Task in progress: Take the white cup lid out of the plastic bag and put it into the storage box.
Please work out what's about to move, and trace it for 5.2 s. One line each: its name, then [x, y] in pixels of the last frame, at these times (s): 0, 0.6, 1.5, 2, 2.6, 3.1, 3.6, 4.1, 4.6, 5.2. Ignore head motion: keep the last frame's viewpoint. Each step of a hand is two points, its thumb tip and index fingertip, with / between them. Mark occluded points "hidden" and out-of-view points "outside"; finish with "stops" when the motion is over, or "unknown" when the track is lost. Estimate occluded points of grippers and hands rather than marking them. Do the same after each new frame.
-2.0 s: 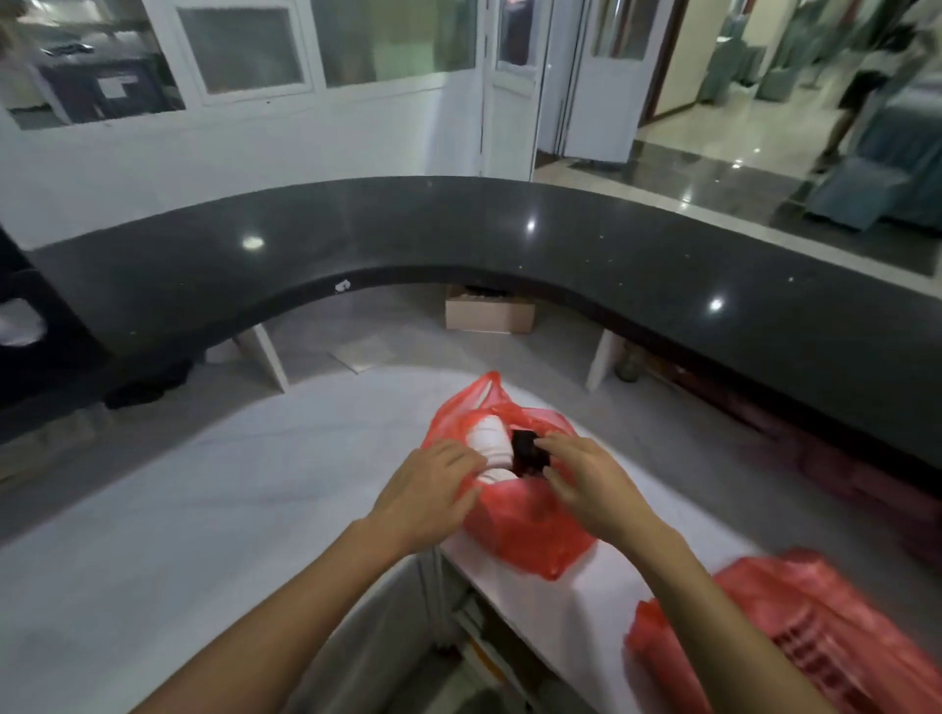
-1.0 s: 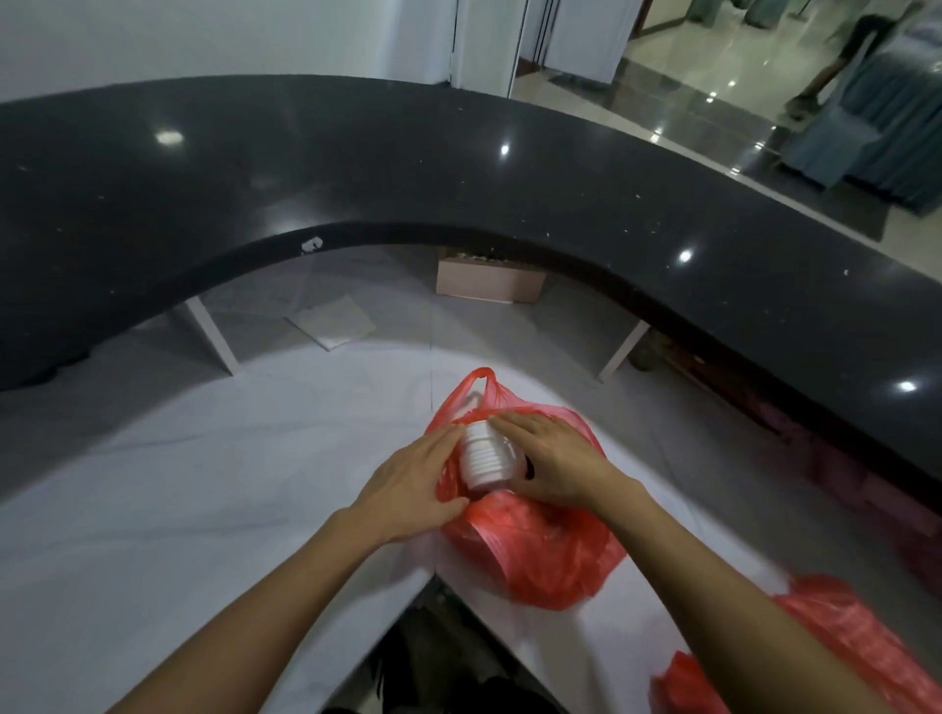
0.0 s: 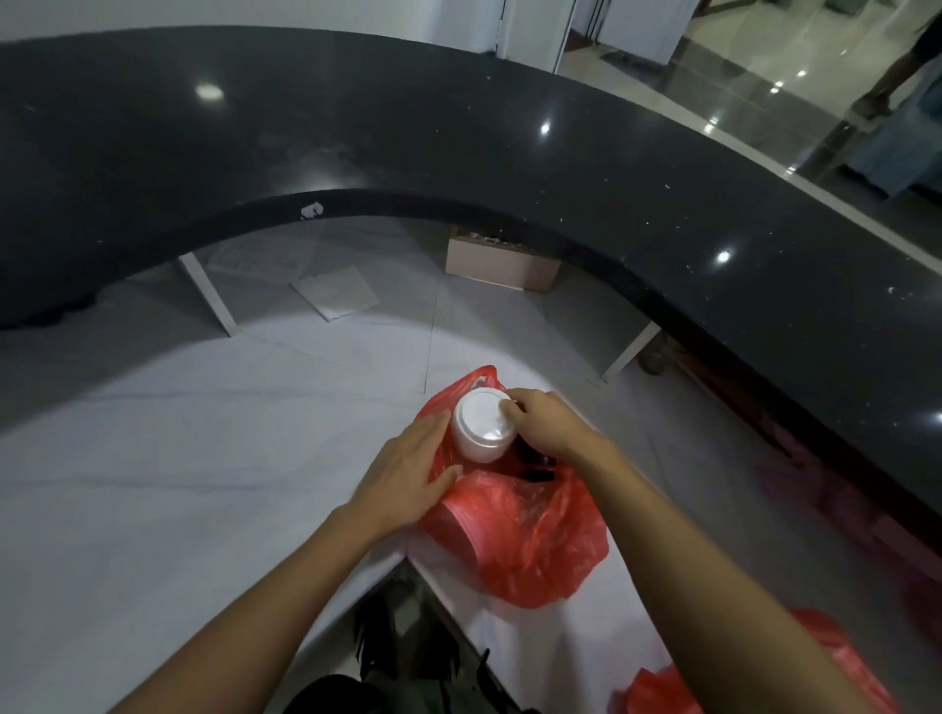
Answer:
red plastic bag: [518, 518] [518, 518] [512, 522] [474, 479] stops
stack of white cup lids: [484, 418] [477, 422] [485, 438] [482, 385] [16, 288] outside outside outside outside outside
left hand: [460, 465]/[447, 408] [445, 464]/[444, 442] [447, 473]/[447, 448] [414, 441]/[413, 407] outside outside outside outside outside outside
right hand: [508, 402]/[507, 419] [464, 449]/[471, 395] [482, 470]/[480, 404] [473, 420]/[476, 355] [16, 357]/outside outside outside outside outside outside

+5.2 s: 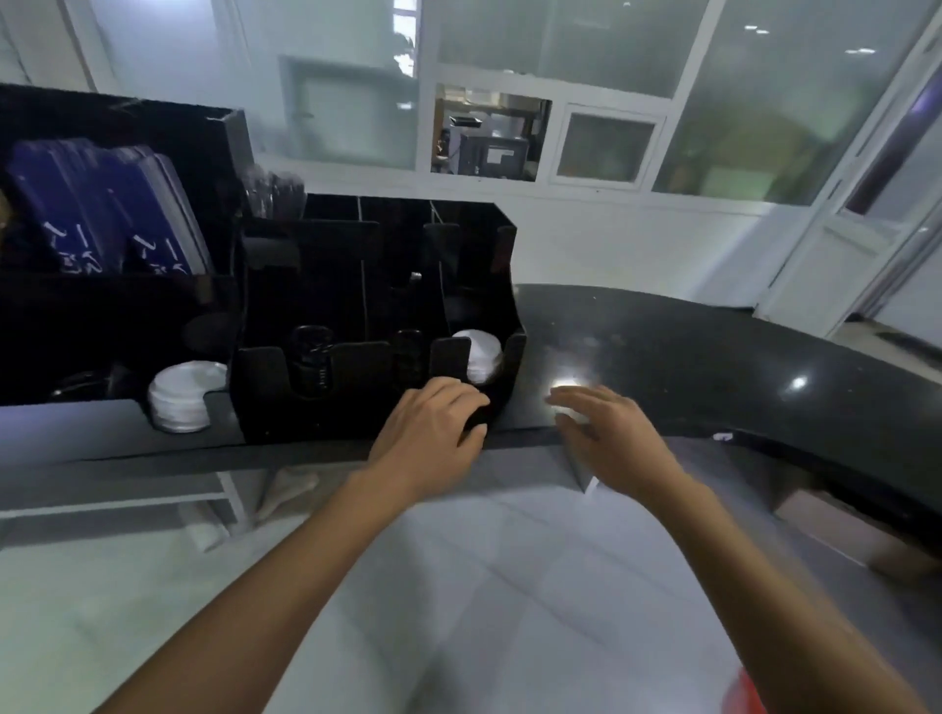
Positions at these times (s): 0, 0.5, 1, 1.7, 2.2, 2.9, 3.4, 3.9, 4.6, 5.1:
red plastic bag: [745, 696] [745, 696] [745, 696] outside outside [765, 674] stops
stack of white cup lids: outside outside outside [824, 694] [862, 708] [708, 590] [252, 604] [123, 463] [172, 333] [192, 363]
left hand: [482, 422]/[485, 395] [704, 633]/[707, 602] outside outside outside [671, 680]/[648, 630] outside outside [50, 458]/[71, 399] [69, 459]/[92, 406]
right hand: [563, 417]/[550, 402] outside/[843, 692] outside outside/[852, 679] outside/[895, 687] [748, 670]/[737, 583] outside/[209, 599] [94, 539]/[63, 467] [144, 370]/[135, 317] [159, 393]/[151, 350]

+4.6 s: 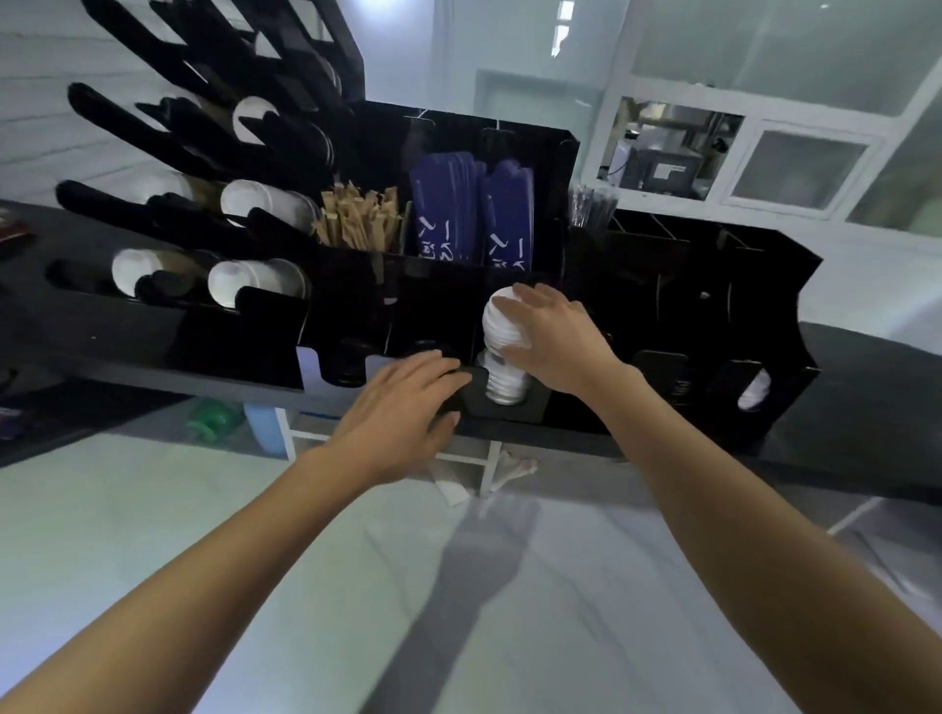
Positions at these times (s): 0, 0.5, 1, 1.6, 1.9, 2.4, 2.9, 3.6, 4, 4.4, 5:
stack of white cup lids: [506, 321] [498, 346] [501, 347] [500, 347] [506, 353] [500, 351] [498, 343] [503, 349] [501, 349] [498, 347] [514, 353]
left hand: [458, 409]/[467, 365] [449, 411]/[461, 372] [444, 415]/[456, 381] [445, 416]/[458, 386] [444, 417]/[457, 388] [444, 417]/[456, 393] [442, 417]/[455, 394] [440, 417]/[453, 396] [440, 418]/[453, 398] [439, 416]/[452, 389] [649, 539]/[656, 515]
right hand: [506, 350]/[501, 305] [496, 370]/[490, 333] [503, 361]/[521, 355] [495, 361]/[504, 354] [517, 408]/[505, 352] [500, 393]/[498, 349] [506, 361]/[508, 346] [500, 384]/[506, 363] [508, 381]/[497, 346] [517, 374]/[493, 339] [737, 572]/[729, 519]

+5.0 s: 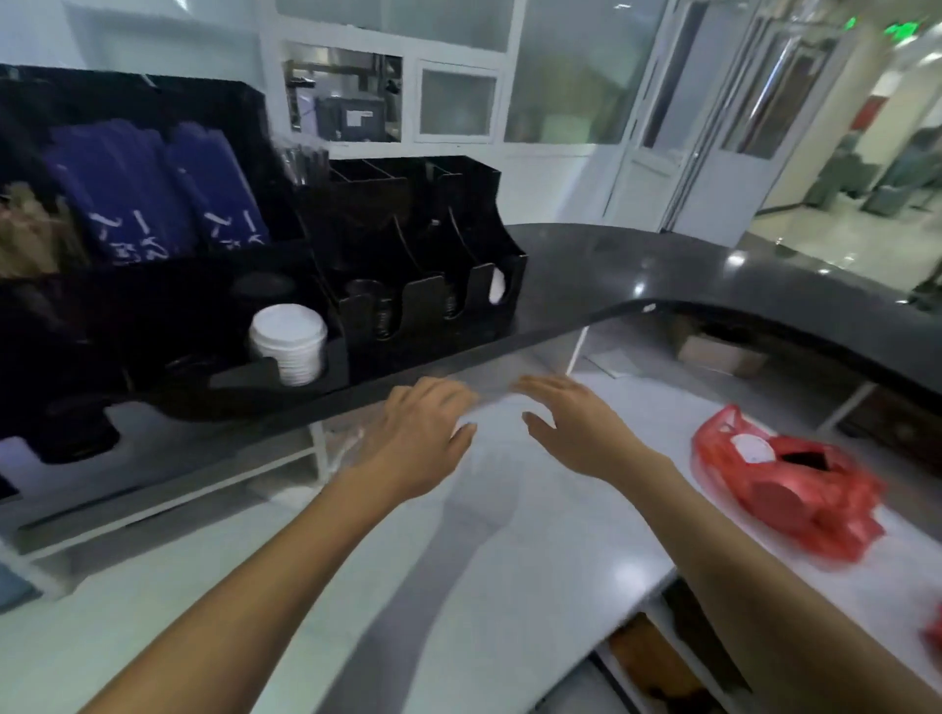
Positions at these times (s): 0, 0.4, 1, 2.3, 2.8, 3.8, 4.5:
red plastic bag: [789, 489] [789, 489] [789, 489] [793, 485] [811, 482] [744, 437] [744, 437]
thin stack of white cup lids: [752, 448] [752, 448] [752, 448] [740, 437] [762, 414] [585, 343] [517, 282]
left hand: [470, 423]/[467, 406] [716, 487]/[710, 465] [853, 545]/[851, 523] [765, 454]/[740, 471] [752, 432]/[746, 436] [569, 401]/[550, 389] [500, 318]/[492, 305]
right hand: [529, 412]/[512, 380] [796, 519]/[779, 478] outside/[935, 538] [748, 448]/[741, 438] [770, 421]/[755, 403] [594, 360]/[572, 332] [521, 259]/[508, 248]

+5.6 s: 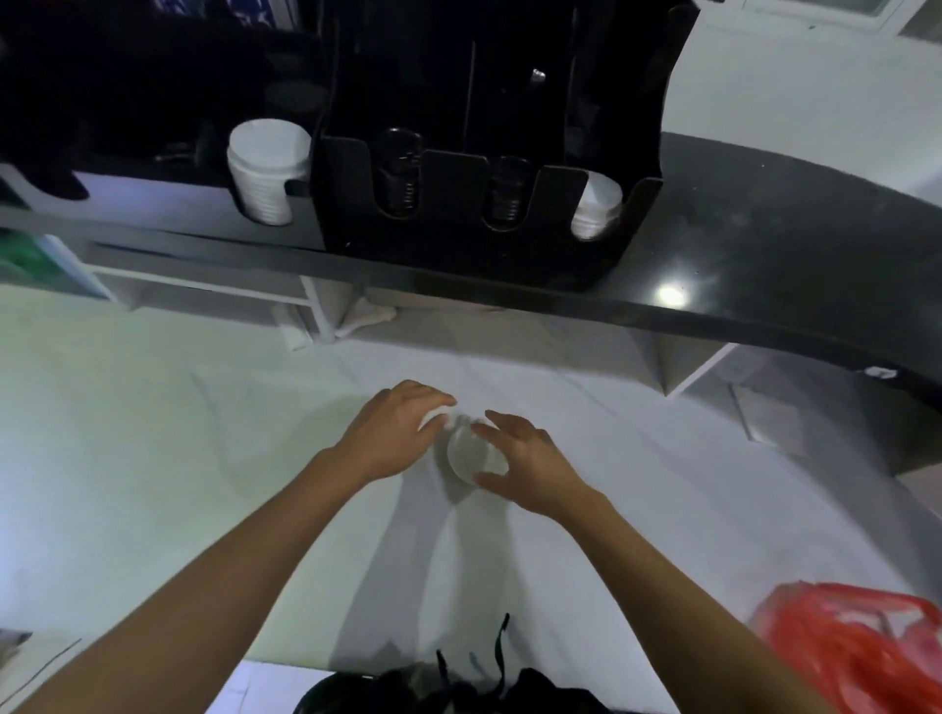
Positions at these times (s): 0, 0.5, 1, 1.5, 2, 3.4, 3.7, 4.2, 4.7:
thin stack of white cup lids: [474, 453] [477, 451] [505, 416] [515, 386] [647, 144] [585, 179] [583, 182] [598, 188] [598, 188]
left hand: [441, 414]/[452, 397] [438, 442]/[452, 411] [472, 417]/[473, 410] [486, 367]/[494, 373] [570, 209]/[590, 169] [547, 228]/[556, 173] [546, 227]/[555, 171] [561, 292]/[568, 256] [691, 509]/[694, 474]
right hand: [478, 477]/[476, 422] [479, 469]/[481, 471] [495, 428]/[522, 382] [489, 428]/[505, 372] [626, 166]/[652, 103] [612, 199]/[601, 213] [620, 193]/[608, 209] [702, 269]/[672, 243] [834, 601]/[820, 559]

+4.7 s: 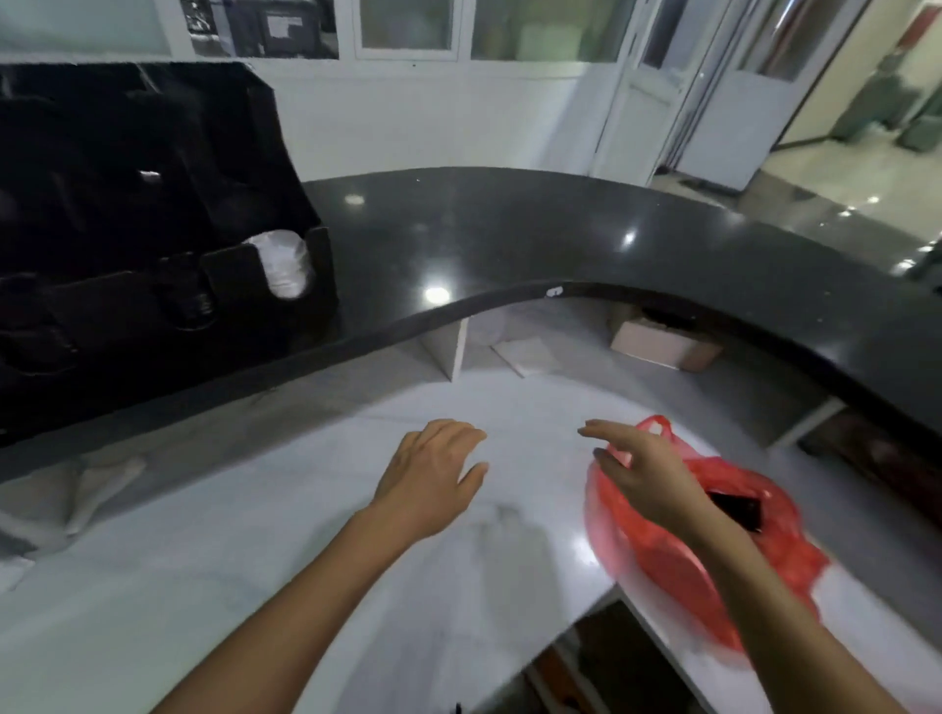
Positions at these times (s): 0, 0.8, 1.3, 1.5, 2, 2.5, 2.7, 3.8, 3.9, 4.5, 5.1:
red plastic bag: [704, 537] [726, 511] [733, 521] [730, 530] [703, 559] [700, 544] stops
stack of white cup lids: hidden hidden [687, 560] [687, 560] [687, 560] [697, 565] [685, 565] [673, 553] [673, 555] [663, 555] [679, 511]
left hand: [484, 464]/[481, 434] [672, 573]/[693, 512] [674, 586]/[687, 534] [690, 605]/[687, 553] [642, 639]/[650, 602] [670, 604]/[675, 570] [671, 617]/[672, 601] [637, 632]/[654, 594] [632, 630]/[650, 593] [628, 637]/[646, 597] [651, 603]/[657, 564]
right hand: [599, 457]/[579, 436] [731, 565]/[713, 541] [749, 609]/[740, 564] [761, 630]/[745, 593] [741, 698]/[731, 656] [726, 597]/[750, 550] [716, 588]/[730, 549] [669, 601]/[687, 554] [668, 601]/[685, 555] [666, 586]/[681, 531] [698, 554]/[712, 493]

